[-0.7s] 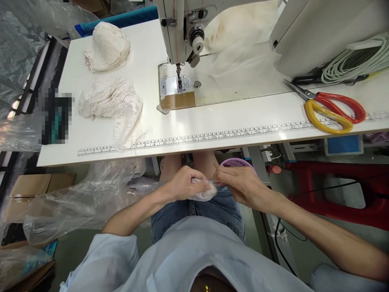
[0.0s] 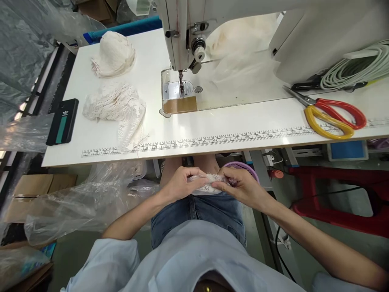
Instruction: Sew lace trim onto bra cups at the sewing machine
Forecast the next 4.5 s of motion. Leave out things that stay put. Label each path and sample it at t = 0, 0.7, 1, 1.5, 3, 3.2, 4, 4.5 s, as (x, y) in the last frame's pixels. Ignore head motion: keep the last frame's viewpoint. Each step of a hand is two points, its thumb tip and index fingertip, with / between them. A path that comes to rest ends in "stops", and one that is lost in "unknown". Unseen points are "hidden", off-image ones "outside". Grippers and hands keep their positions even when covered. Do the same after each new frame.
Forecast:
pale pink bra cup: (208, 185) (203, 174) (207, 180) (209, 186) (207, 184) stops
left hand: (212, 180)/(213, 182) (209, 179)/(214, 179) (209, 177)/(213, 178) (221, 181)/(216, 181) (219, 180)/(214, 179) (219, 180)/(214, 179) (208, 175)/(206, 177) (208, 172)/(208, 176)
right hand: (212, 182)/(221, 186) (217, 184)/(217, 184) (237, 180)/(238, 184) (220, 182)/(218, 183) (217, 174)/(220, 178) (216, 173)/(220, 178) (214, 188)/(216, 184) (214, 184)/(218, 188)

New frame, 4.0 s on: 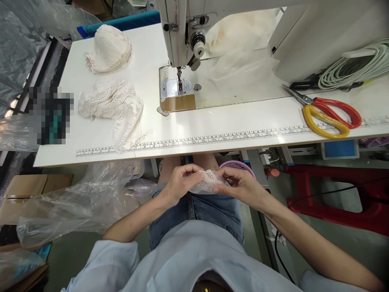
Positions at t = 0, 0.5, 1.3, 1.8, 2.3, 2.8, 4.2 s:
pale pink bra cup: (205, 183) (206, 182) (208, 176) (178, 156) (176, 114) (176, 113) (170, 97)
left hand: (206, 174)/(205, 177) (207, 172)/(207, 176) (215, 170)/(210, 173) (187, 129)/(185, 132) (185, 97)/(183, 99) (183, 96)/(182, 97) (173, 89)/(178, 80)
right hand: (212, 188)/(215, 184) (212, 184)/(217, 187) (212, 173)/(220, 180) (191, 138)/(204, 153) (202, 100)/(190, 104) (200, 103)/(188, 108) (191, 109)/(184, 96)

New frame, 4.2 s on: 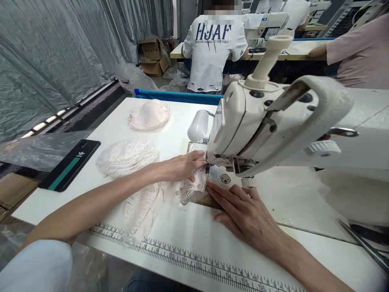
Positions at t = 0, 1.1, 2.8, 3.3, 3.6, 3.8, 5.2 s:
pale pink bra cup: (192, 182) (189, 174) (188, 185) (186, 182) (161, 164) (122, 198) outside
pale lace trim piece: (140, 214) (140, 214) (140, 214) (140, 214) (140, 214) (140, 214) (143, 252)
left hand: (198, 172)/(206, 165) (192, 185)/(192, 195) (204, 166)/(195, 167) (202, 154)/(192, 156) (164, 138)/(158, 142) unknown

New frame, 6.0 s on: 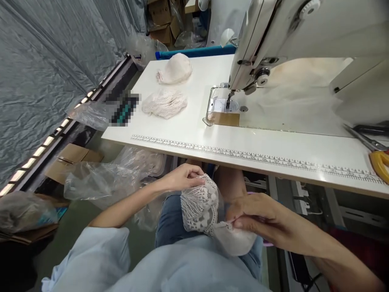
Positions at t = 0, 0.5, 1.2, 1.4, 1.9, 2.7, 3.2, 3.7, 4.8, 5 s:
pale pink bra cup: (234, 238) (217, 195) (213, 193) (212, 191) (206, 191) (209, 193) (209, 195) stops
pale lace trim piece: (199, 206) (214, 189) (213, 190) (211, 188) (206, 191) (209, 192) (211, 196) stops
left hand: (208, 182)/(204, 182) (218, 186)/(223, 184) (214, 185)/(210, 188) (212, 186)/(209, 187) (205, 186)/(203, 189) (205, 190)/(205, 188) (207, 194)/(205, 193) (202, 194)/(201, 193) (203, 193)/(202, 193) (206, 192)/(204, 192)
right hand: (237, 226)/(232, 234) (219, 180)/(217, 184) (215, 179)/(217, 184) (218, 181)/(219, 187) (208, 192)/(216, 193) (214, 193)/(221, 197) (220, 197)/(222, 200) (220, 199)/(223, 200) (226, 200)/(221, 206) (223, 202)/(220, 204)

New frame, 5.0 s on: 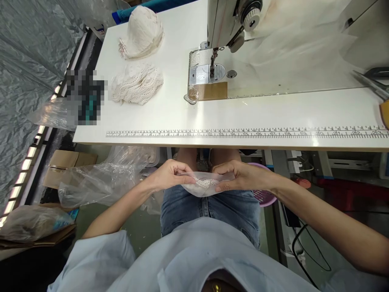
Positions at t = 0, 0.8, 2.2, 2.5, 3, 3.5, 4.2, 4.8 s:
pale pink bra cup: (204, 186) (205, 186) (208, 188) (214, 187) (211, 188) (213, 182) stops
pale lace trim piece: (204, 183) (208, 184) (212, 187) (213, 185) (210, 184) (207, 177) (210, 180) (210, 180)
left hand: (198, 182)/(196, 181) (201, 184)/(193, 185) (208, 185)/(203, 186) (206, 192)/(205, 184) (207, 189)/(209, 180) (209, 186)/(208, 175) (212, 184)/(209, 183) (211, 185)/(210, 183)
right hand: (216, 190)/(214, 190) (217, 189)/(215, 186) (219, 193)/(218, 194) (221, 189)/(225, 193) (214, 189)/(220, 191) (214, 183)/(228, 186) (214, 185)/(234, 187) (212, 188)/(217, 188)

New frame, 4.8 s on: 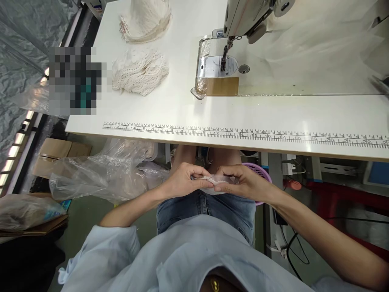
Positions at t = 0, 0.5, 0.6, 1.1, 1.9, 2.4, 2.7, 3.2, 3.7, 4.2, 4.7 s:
pale pink bra cup: (216, 185) (216, 185) (216, 185) (215, 187) (215, 189) (216, 188) (214, 188) (211, 189) (209, 193) (210, 190) (211, 190)
pale lace trim piece: (212, 181) (212, 180) (212, 180) hidden hidden (217, 185) (215, 186) (213, 188) stops
right hand: (215, 189)/(219, 189) (216, 187)/(221, 188) (216, 187)/(222, 187) (216, 185)/(221, 188) (219, 184)/(224, 187) (225, 178)/(227, 192) (216, 187)/(224, 191) (216, 186)/(223, 190) (218, 182)/(220, 188) (221, 180)/(218, 181) (218, 180)/(220, 183)

